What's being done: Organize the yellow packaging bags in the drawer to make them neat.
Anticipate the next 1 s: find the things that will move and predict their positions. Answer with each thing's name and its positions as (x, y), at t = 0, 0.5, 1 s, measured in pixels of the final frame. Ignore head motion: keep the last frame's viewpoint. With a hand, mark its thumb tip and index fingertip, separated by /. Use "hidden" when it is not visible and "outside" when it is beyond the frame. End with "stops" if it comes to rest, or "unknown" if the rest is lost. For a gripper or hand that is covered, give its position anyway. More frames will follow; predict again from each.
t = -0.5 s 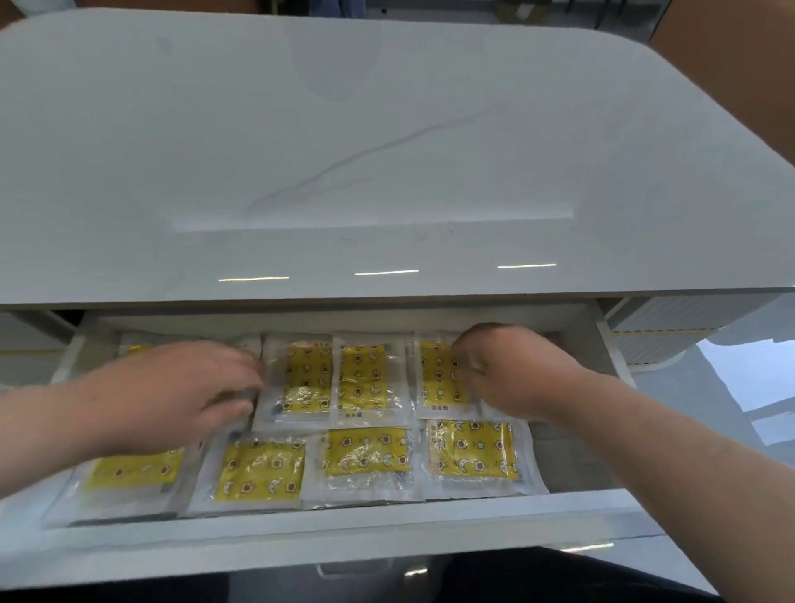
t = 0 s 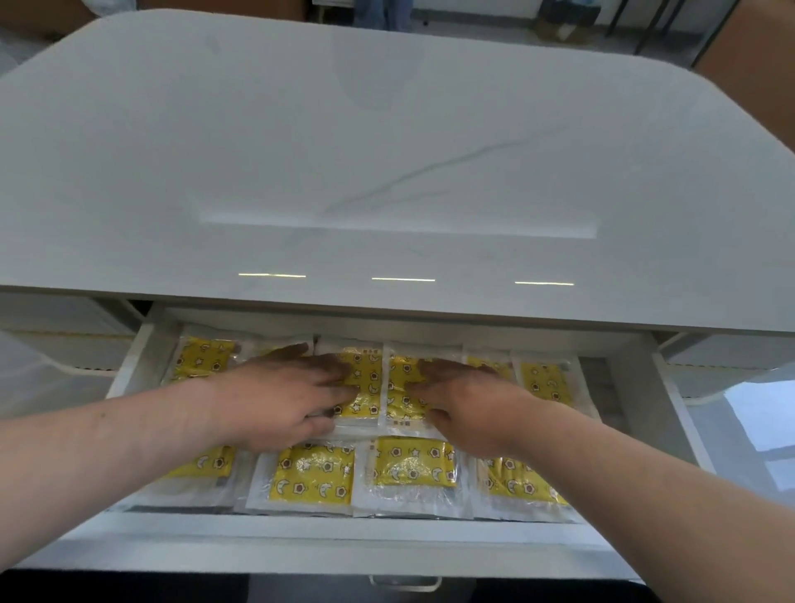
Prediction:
left hand: (347, 416)/(373, 378) (287, 376)/(310, 341) (226, 407)/(244, 342)
right hand: (424, 406)/(399, 377) (408, 394)/(395, 367) (289, 425)/(274, 377)

